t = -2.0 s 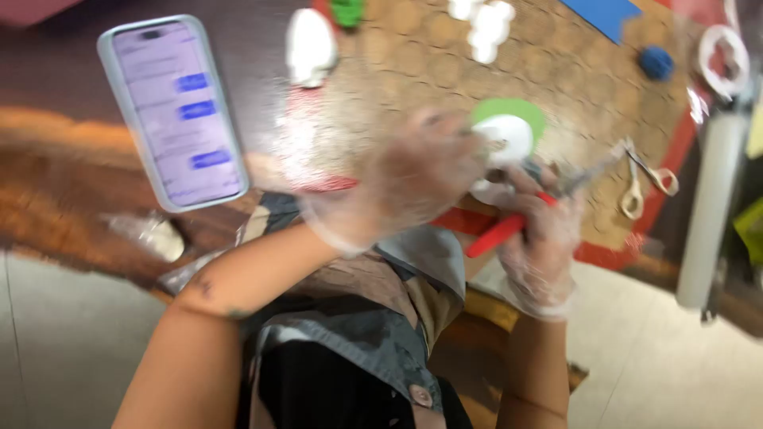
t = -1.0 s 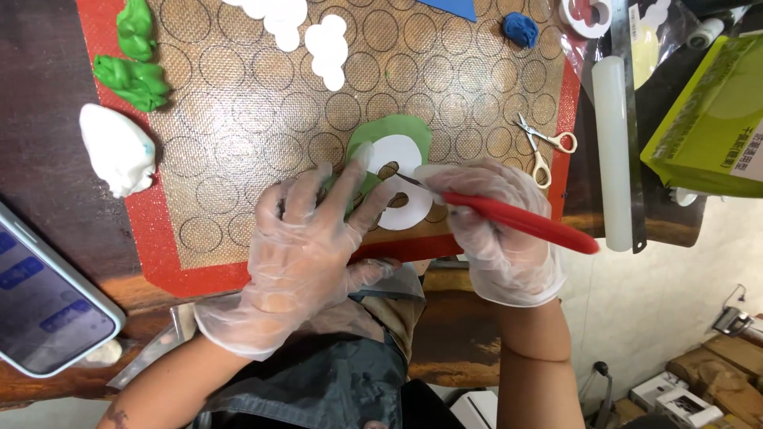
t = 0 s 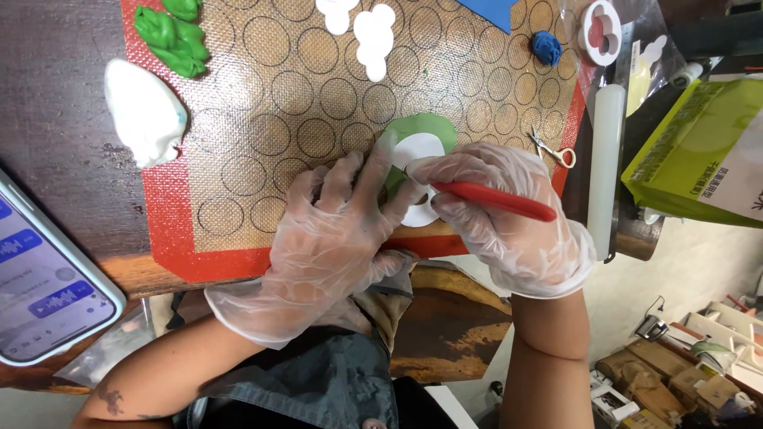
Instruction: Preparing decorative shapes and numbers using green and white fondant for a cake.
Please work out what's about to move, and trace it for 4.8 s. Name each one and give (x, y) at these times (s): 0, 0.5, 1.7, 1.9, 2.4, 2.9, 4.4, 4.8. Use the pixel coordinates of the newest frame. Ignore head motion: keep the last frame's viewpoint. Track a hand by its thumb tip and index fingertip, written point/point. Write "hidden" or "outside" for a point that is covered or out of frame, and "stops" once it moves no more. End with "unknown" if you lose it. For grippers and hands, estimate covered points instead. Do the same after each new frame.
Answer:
red-handled craft knife: (483, 195) (461, 189) (435, 173) (435, 166) (428, 154) (475, 142) (525, 225) (510, 215)
angular green fondant scrap: (392, 185) (392, 185) (392, 185) (392, 185) (392, 185) (387, 183) (275, 208) (275, 208)
left hand: (399, 256)/(418, 164) (405, 256)/(406, 161) (406, 255)/(406, 164) (405, 256)/(403, 162) (407, 253)/(401, 164) (379, 222)/(377, 164) (395, 258)/(427, 192) (395, 256)/(430, 188)
right hand: (432, 206)/(430, 187) (413, 206)/(414, 183) (387, 192)/(387, 177) (383, 187)/(388, 172) (374, 181)/(378, 157) (425, 168)/(403, 146) (493, 224)/(490, 205) (478, 214)/(483, 200)

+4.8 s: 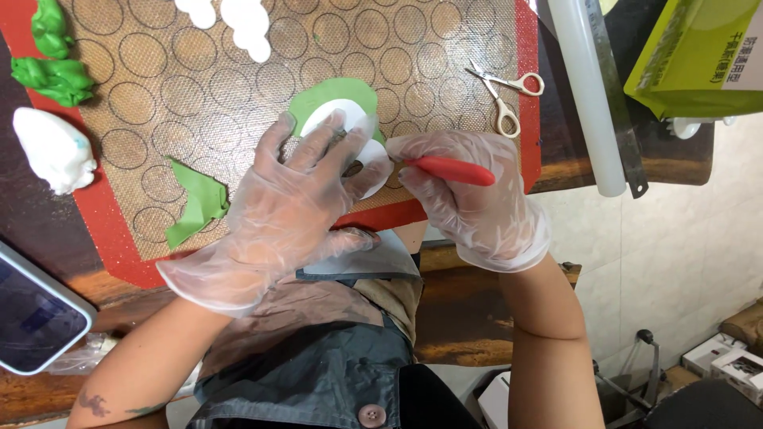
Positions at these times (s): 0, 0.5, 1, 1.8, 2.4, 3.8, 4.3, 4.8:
red-handled craft knife: (441, 167) (447, 163) (553, 171) (556, 224) (572, 249) (526, 220) (510, 225) (513, 216)
left hand: (364, 239)/(382, 160) (367, 240)/(378, 151) (387, 232)/(370, 144) (334, 315)/(292, 237) (133, 312)/(15, 260) (381, 265)/(360, 189) (401, 267)/(384, 187) (402, 274)/(391, 183)
right hand: (404, 174)/(406, 156) (403, 171)/(408, 158) (516, 169)/(501, 138) (551, 235)/(541, 172) (582, 261)/(571, 203) (488, 221)/(488, 190) (471, 231)/(470, 197) (479, 219)/(480, 186)

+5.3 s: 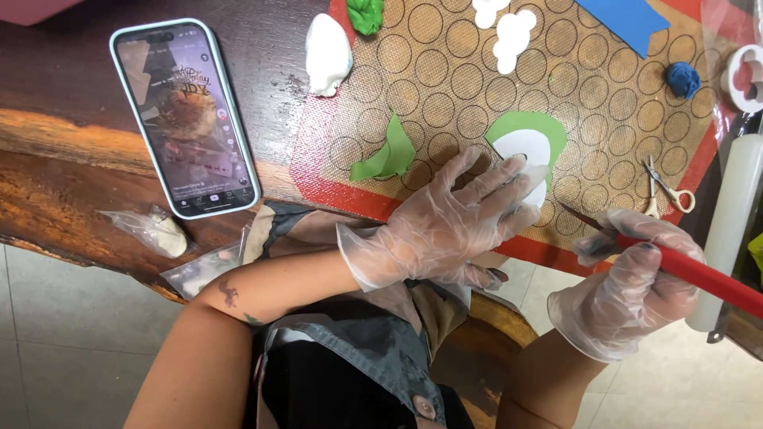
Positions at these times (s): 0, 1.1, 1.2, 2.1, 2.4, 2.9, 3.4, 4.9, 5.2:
red-handled craft knife: (674, 262) (680, 257) (679, 256) (679, 254) (648, 239) (624, 236) (614, 222) (608, 191) (611, 189)
left hand: (487, 282)/(531, 205) (488, 287)/(532, 201) (486, 287)/(532, 200) (478, 275)/(528, 193) (464, 279)/(520, 193) (466, 275)/(518, 191) (475, 271)/(522, 183) (482, 276)/(519, 181) (483, 275)/(520, 180)
right hand: (651, 249)/(638, 229) (659, 244)/(642, 226) (660, 243)/(643, 225) (643, 236)/(634, 222) (608, 218)/(602, 209) (573, 210)/(570, 202) (559, 197)/(560, 188) (557, 178)/(560, 171) (557, 177)/(561, 169)

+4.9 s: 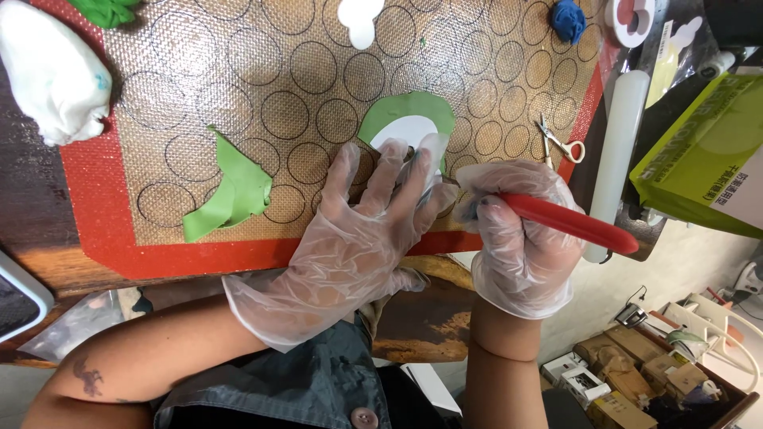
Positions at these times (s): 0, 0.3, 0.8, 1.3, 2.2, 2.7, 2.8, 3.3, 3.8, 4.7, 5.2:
red-handled craft knife: (542, 212) (545, 210) (543, 206) (542, 207) (576, 158) (578, 145) (578, 144) (578, 143) (579, 140) (580, 131) (574, 129)
right hand: (485, 201)/(486, 181) (485, 199)/(487, 178) (478, 196)/(480, 178) (473, 200)/(477, 180) (504, 143)/(511, 155) (507, 133)/(512, 151) (507, 131)/(511, 149) (505, 129)/(509, 148) (508, 126)/(510, 139) (507, 125)/(514, 131) (498, 133)/(513, 126)

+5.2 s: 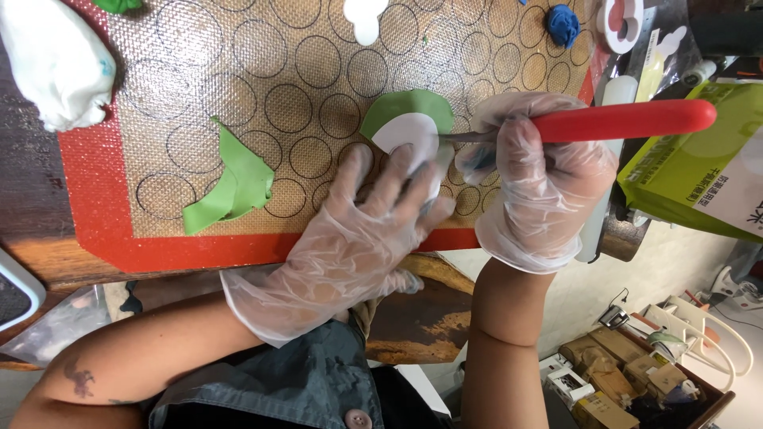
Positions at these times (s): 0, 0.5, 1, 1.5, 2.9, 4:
red-handled craft knife: (577, 125) (576, 133) (570, 127) (568, 117) (548, 96) (534, 104)
left hand: (410, 266)/(443, 181) (423, 267)/(430, 148) (428, 257)/(431, 145) (430, 254)/(434, 146) (432, 256)/(430, 149) (432, 255)/(436, 149)
right hand: (503, 127)/(518, 121) (505, 128)/(511, 129) (499, 128)/(505, 125) (499, 123)/(504, 114) (479, 117)/(482, 100) (463, 136)/(459, 110)

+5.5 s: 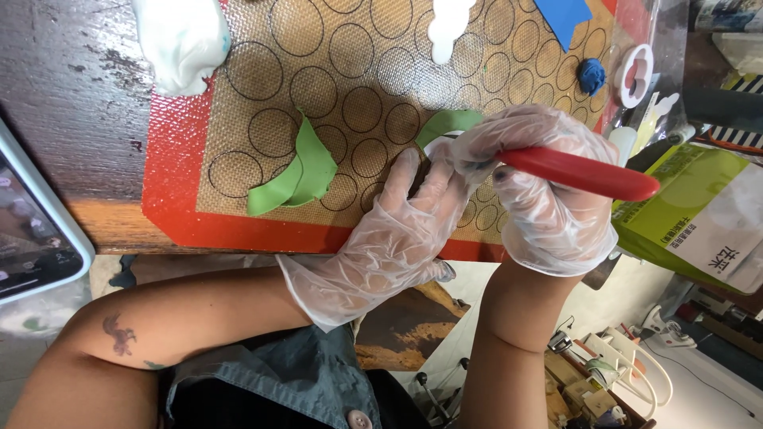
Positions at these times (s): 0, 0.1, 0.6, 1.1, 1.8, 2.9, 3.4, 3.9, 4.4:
red-handled craft knife: (554, 167) (552, 168) (536, 182) (530, 201) (686, 279) (519, 148) (499, 140) (543, 151) (653, 179)
curved green fondant strip: (451, 120) (451, 120) (451, 120) (451, 120) (451, 120) (451, 120) (490, 101) (523, 118) (604, 160)
left hand: (444, 269)/(463, 165) (445, 269)/(463, 168) (447, 267)/(468, 170) (459, 265)/(470, 164) (466, 264)/(475, 171) (384, 358)/(409, 292) (392, 355)/(408, 288) (392, 350)/(409, 290) (384, 353)/(401, 288)
right hand: (496, 178)/(481, 148) (491, 178)/(479, 152) (474, 193)/(463, 158) (466, 211)/(458, 180) (661, 260)/(640, 247) (486, 162)/(499, 151) (478, 161)/(487, 155) unknown

